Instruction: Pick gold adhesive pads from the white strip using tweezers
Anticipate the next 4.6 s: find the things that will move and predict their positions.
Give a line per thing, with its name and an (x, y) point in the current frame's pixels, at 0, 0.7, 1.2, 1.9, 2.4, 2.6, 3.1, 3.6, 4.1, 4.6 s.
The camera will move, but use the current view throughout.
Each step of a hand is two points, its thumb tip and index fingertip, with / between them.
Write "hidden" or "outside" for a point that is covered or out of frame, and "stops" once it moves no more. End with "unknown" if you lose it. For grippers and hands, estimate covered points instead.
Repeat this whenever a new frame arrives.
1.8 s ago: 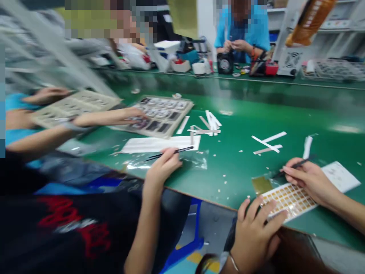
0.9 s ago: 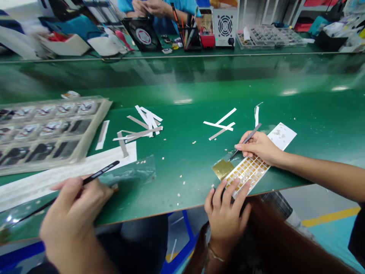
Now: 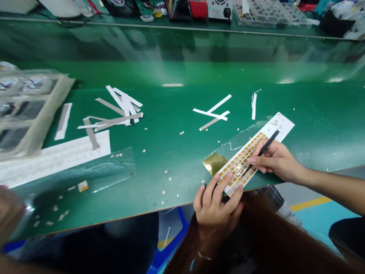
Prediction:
black tweezers: (261, 152) (252, 151) (254, 151) (254, 152) (247, 132) (242, 131) (242, 133) (241, 134) (242, 130) (255, 151)
right hand: (248, 161)/(258, 157) (241, 162)/(250, 159) (242, 165)/(250, 160) (242, 167)/(250, 160) (236, 141)/(245, 137) (229, 140)/(239, 135) (229, 141)/(238, 137) (228, 142)/(238, 138) (229, 133)/(239, 134) (243, 164)/(250, 159)

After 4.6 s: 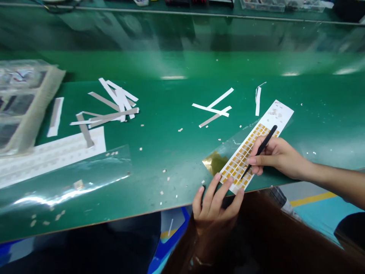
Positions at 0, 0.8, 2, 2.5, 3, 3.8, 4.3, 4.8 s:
black tweezers: (260, 151) (255, 151) (256, 135) (249, 133) (248, 133) (249, 132) (256, 128) (256, 139)
white strip of gold adhesive pads: (257, 146) (259, 146) (258, 148) (259, 147) (259, 147) (260, 147) (262, 148) (262, 140)
left hand: (237, 195)/(243, 191) (236, 192)/(241, 191) (238, 194)/(239, 188) (237, 194)/(239, 189) (238, 194)/(240, 189) (238, 195)/(240, 190) (240, 198)/(244, 187) (239, 197)/(246, 184)
right hand: (246, 165)/(254, 160) (242, 165)/(250, 160) (242, 147)/(252, 143) (233, 142)/(244, 137) (232, 142)/(243, 138) (232, 143)/(244, 138) (243, 136)/(251, 137) unknown

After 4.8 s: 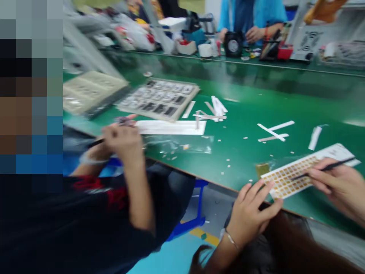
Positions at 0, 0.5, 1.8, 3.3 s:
black tweezers: (305, 166) (302, 175) (303, 179) hidden
white strip of gold adhesive pads: (309, 170) (302, 172) (302, 173) (224, 143)
left hand: (270, 213)/(281, 203) (269, 213)/(273, 204) (271, 215)/(271, 203) (174, 156)/(183, 143)

